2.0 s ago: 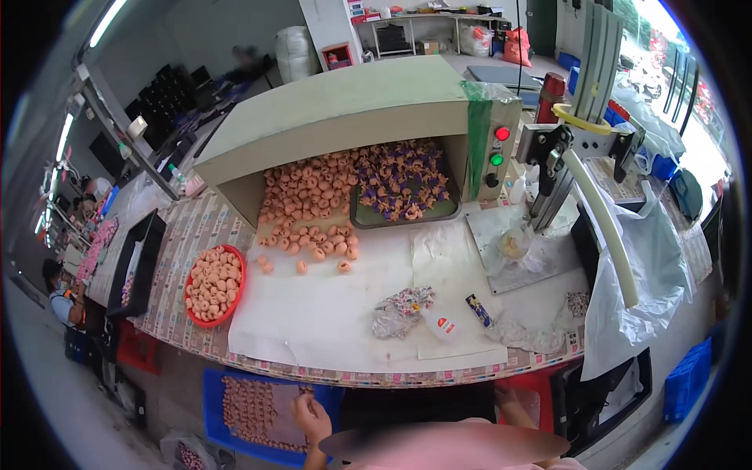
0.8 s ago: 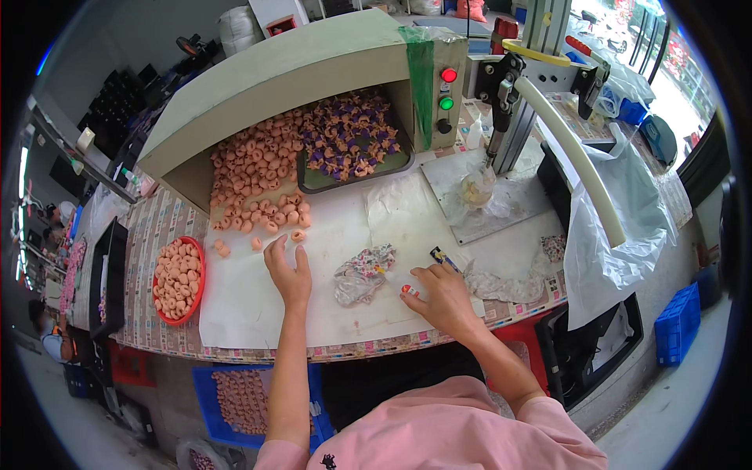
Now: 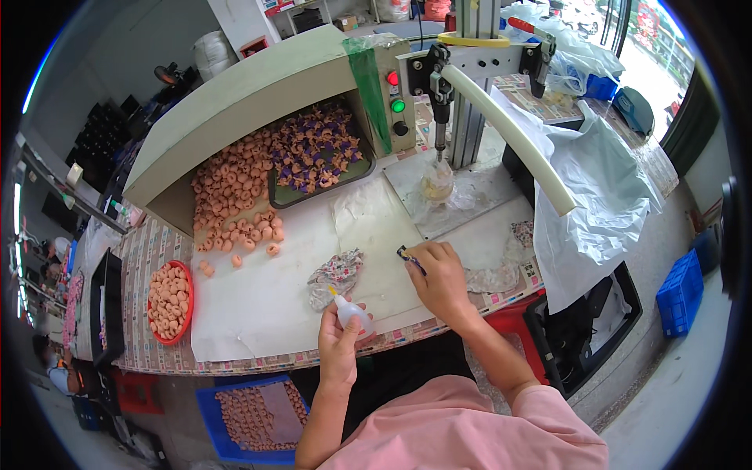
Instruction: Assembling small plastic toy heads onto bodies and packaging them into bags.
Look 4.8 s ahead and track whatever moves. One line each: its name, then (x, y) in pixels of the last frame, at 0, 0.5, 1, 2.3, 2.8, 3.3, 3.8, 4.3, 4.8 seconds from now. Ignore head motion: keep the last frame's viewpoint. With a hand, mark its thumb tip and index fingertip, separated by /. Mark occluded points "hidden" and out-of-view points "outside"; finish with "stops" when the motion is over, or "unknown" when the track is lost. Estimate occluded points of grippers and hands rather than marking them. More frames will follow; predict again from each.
white glue bottle with yellow tip: (353, 316) (349, 318) (345, 324) (353, 333) (356, 333) (354, 328) (355, 298) (358, 269) (353, 271)
blue and yellow lighter: (411, 260) (410, 256) (364, 289) (371, 292) (371, 293) (380, 262) (360, 250) stops
left hand: (356, 316)/(347, 300) (351, 313)/(344, 297) (324, 307)/(322, 295) (340, 316)/(341, 305) (339, 314)/(342, 304) (321, 318)/(324, 301) (315, 311)/(295, 276) (221, 251)/(179, 236) (214, 217)/(187, 199)
right hand: (405, 275)/(405, 259) (397, 257)/(399, 250) (337, 266)/(340, 288) (359, 266)/(356, 291) (360, 269)/(357, 294) (350, 261)/(355, 263) (302, 301)/(308, 282) (310, 268)/(317, 263) (302, 266)/(310, 260)

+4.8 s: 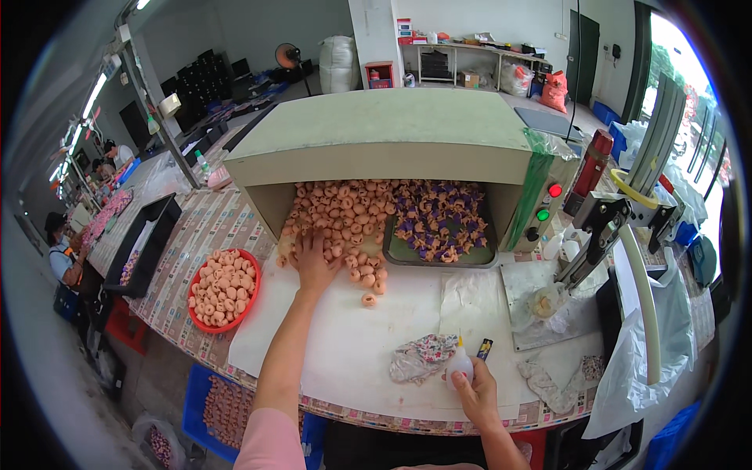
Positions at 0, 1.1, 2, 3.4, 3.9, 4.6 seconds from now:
white glue bottle with yellow tip: (459, 367) (473, 373) (486, 371) (479, 373) (483, 379) (480, 379)
peach plastic toy head: hidden (294, 252) (428, 358) (434, 359) stops
left hand: (343, 261)/(321, 229) (302, 248)/(298, 246) (420, 358)/(429, 345) (427, 362)/(433, 350) (431, 367)/(433, 352) (434, 372)/(432, 357)
right hand: (455, 373)/(458, 365) (464, 383)/(468, 373) (472, 379)/(489, 367) (467, 381)/(484, 368) (471, 385)/(487, 373) (469, 386)/(485, 374)

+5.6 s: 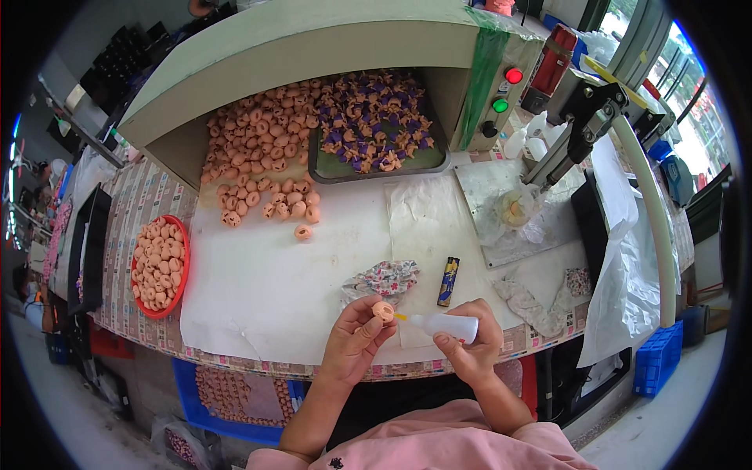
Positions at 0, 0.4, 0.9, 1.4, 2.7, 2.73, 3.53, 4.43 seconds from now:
white glue bottle with yellow tip: (450, 327) (449, 323) (450, 319) (418, 295) stops
peach plastic toy head: (383, 311) (386, 312) (382, 312) (319, 317) (407, 327) (408, 328) (422, 351) (395, 341)
purple and peach toy body: hidden hidden hidden hidden (425, 334) (426, 334) (436, 356) (412, 330)
left hand: (377, 320)/(377, 299) (379, 319)/(382, 298) (377, 320)/(378, 299) (309, 331)/(305, 303) (393, 336)/(405, 312) (396, 337)/(408, 313) (419, 354)/(427, 338) (398, 349)/(400, 333)
right hand: (434, 334)/(450, 319) (436, 331)/(453, 315) (438, 328)/(454, 313) (415, 294)/(420, 281) (433, 347)/(431, 336) (433, 349)/(431, 338) (449, 353)/(440, 350) (641, 186)/(637, 185)

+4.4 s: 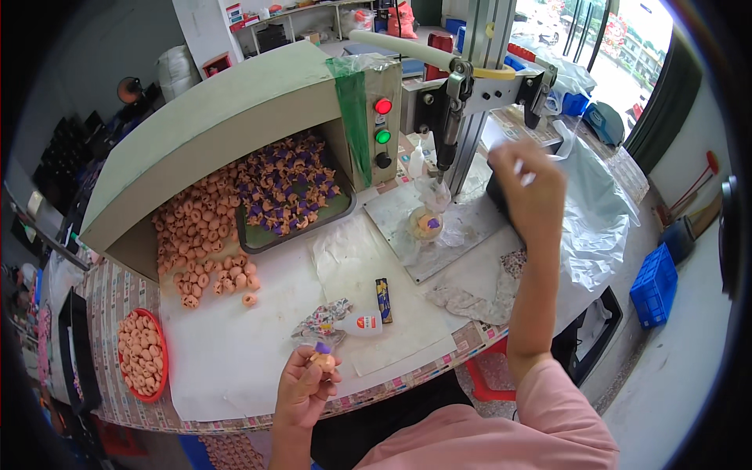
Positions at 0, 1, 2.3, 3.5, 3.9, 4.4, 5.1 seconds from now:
white glue bottle with yellow tip: (362, 324) (362, 324) (362, 324) (363, 312) (380, 324) (391, 346) (380, 350)
peach plastic toy head: (324, 363) (344, 295) (438, 217) (419, 215) stops
peach plastic toy head: hidden hidden hidden (290, 344) (302, 354) (313, 351) (318, 350)
purple and peach toy body: (322, 349) (342, 283) (436, 212) hidden hidden hidden hidden
left hand: (313, 366)/(315, 354) (346, 297)/(347, 281) (445, 221)/(439, 205) (283, 351)/(289, 332) (292, 359)/(296, 346) (306, 356)/(311, 338) (310, 354)/(316, 338)
right hand: (497, 154)/(497, 154) (563, 254)/(566, 240) (518, 114)/(527, 78) (354, 327)/(351, 305) (346, 349)/(350, 326) (349, 368)/(359, 345) (345, 368)/(356, 344)

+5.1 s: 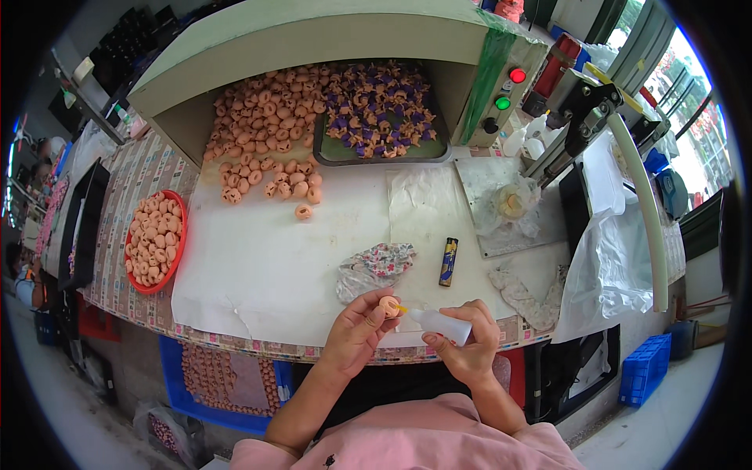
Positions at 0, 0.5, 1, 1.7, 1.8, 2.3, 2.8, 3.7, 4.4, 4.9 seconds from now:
white glue bottle with yellow tip: (443, 325) (452, 331) (450, 332) (417, 284) stops
peach plastic toy head: (389, 307) (391, 306) (394, 305) (365, 320) (355, 326) (367, 353) (356, 311) (403, 349) (405, 338) (429, 335)
purple and peach toy body: hidden hidden hidden hidden hidden hidden (396, 285) (420, 341) (402, 319) (396, 311)
cream press lever handle: (647, 208) (647, 208) (647, 208) (647, 208) (647, 208) (647, 208) (647, 208) (647, 208) (647, 208) (593, 33)
left hand: (380, 309)/(389, 292) (386, 316)/(386, 295) (390, 319)/(387, 296) (347, 317)/(371, 305) (341, 318)/(368, 309) (349, 340)/(378, 331) (349, 312)/(361, 290) (394, 345)/(408, 329) (391, 336)/(396, 316) (389, 334)/(400, 308)
right hand: (423, 336)/(445, 313) (433, 341)/(456, 320) (432, 341)/(454, 322) (415, 291)/(429, 275) (412, 287)/(423, 269) (398, 129)/(392, 120) (400, 297)/(393, 268) (422, 351)/(412, 330) (548, 240)/(557, 222) (665, 130)/(662, 114)

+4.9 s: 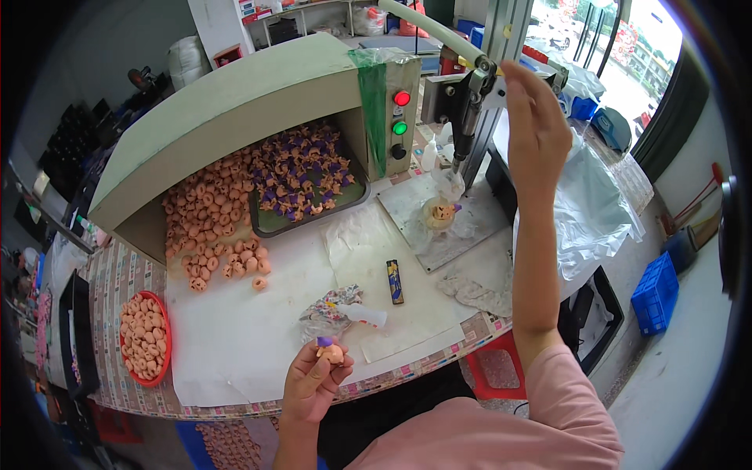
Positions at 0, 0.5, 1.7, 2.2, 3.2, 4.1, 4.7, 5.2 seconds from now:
white glue bottle with yellow tip: (365, 315) (365, 315) (365, 315) (365, 315) (365, 315) (377, 313) (403, 330) (398, 327)
peach plastic toy head: (441, 213) (462, 219) hidden hidden hidden hidden hidden hidden
peach plastic toy head: (333, 354) (332, 328) (455, 214) (444, 210) (423, 211) stops
purple and peach toy body: (455, 209) (477, 224) hidden hidden hidden hidden hidden hidden
purple and peach toy body: (324, 342) (321, 315) (449, 213) hidden hidden hidden hidden hidden
cream press lever handle: (430, 27) (424, 43) (442, 32) (496, 12) (546, 162) stops
peach plastic toy head: hidden hidden hidden hidden hidden (277, 325) (326, 329) (328, 328)
peach plastic toy head: (260, 283) (260, 283) (260, 283) (260, 283) (240, 272) (306, 341) (351, 352) (351, 354)
left hand: (322, 361)/(330, 339) (324, 332)/(329, 312) (454, 220)/(453, 206) (441, 219)/(436, 205) (239, 277)/(220, 260) (260, 327)/(268, 315) (315, 335)/(321, 320) (316, 334)/(323, 320)
right hand: (511, 84)/(506, 69) (467, 224)/(472, 207) (464, 40)/(454, 31) outside (394, 327)/(386, 321) (354, 330)/(354, 302) (364, 348)/(380, 324) (362, 342)/(374, 319)

